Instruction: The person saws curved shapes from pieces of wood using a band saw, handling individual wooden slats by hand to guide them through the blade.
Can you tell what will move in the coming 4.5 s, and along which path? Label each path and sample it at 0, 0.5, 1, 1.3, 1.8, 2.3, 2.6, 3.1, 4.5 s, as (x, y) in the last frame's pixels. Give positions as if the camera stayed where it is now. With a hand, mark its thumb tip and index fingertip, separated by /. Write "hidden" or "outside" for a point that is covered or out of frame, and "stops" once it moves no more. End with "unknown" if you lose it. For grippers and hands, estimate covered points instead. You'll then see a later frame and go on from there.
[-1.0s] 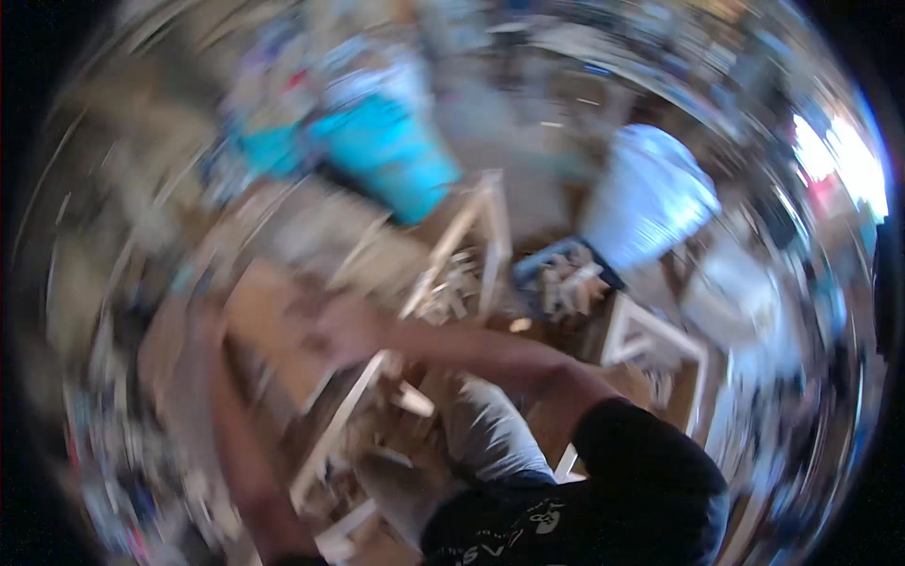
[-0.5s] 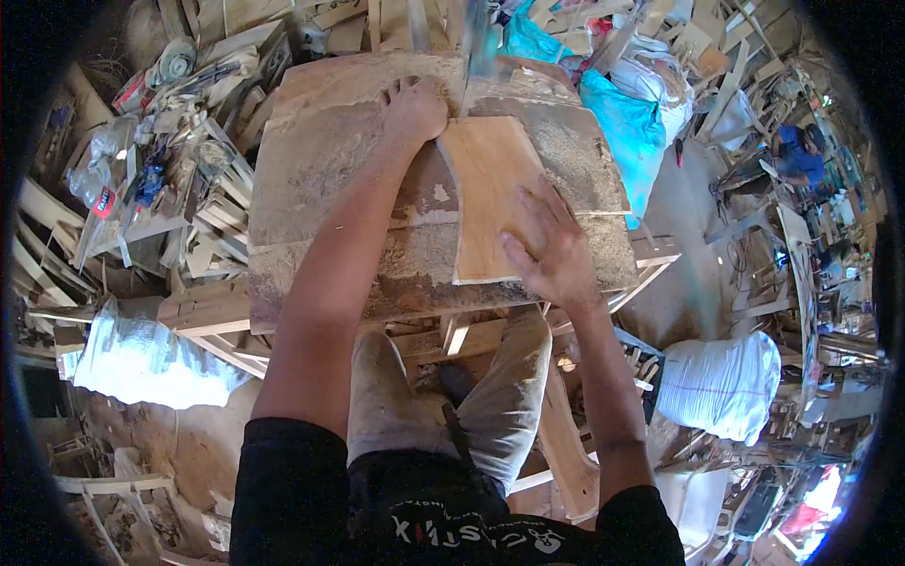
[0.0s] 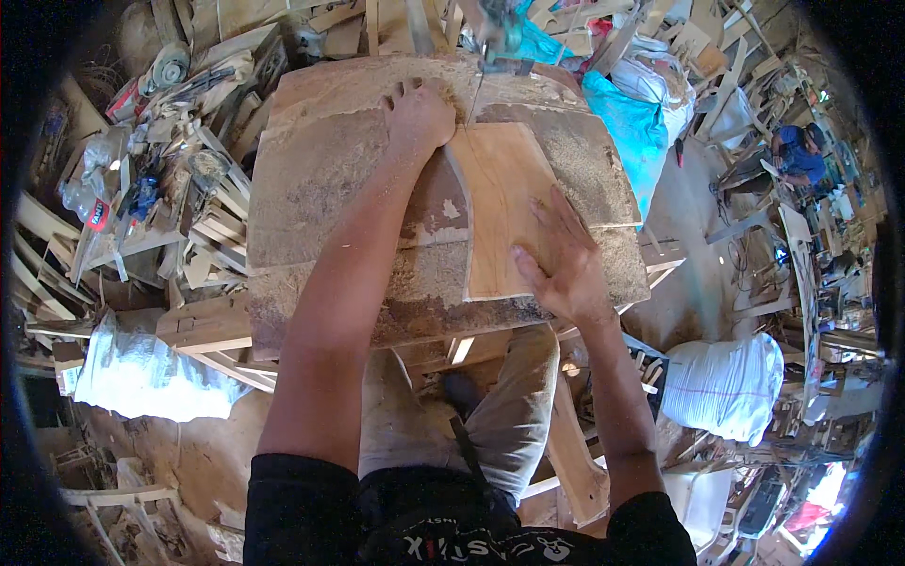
curved wooden board: (506, 209) (508, 206) (506, 203) (507, 202) (506, 201) (504, 198) (501, 196) (503, 192) (499, 188)
right hand: (523, 250)/(539, 200) (522, 246)/(537, 201) (520, 243)/(537, 198) (518, 242)/(538, 201) (517, 239)/(536, 197) (517, 236)/(534, 193) (513, 233)/(533, 192) (514, 232)/(533, 192) (509, 224)/(529, 186)

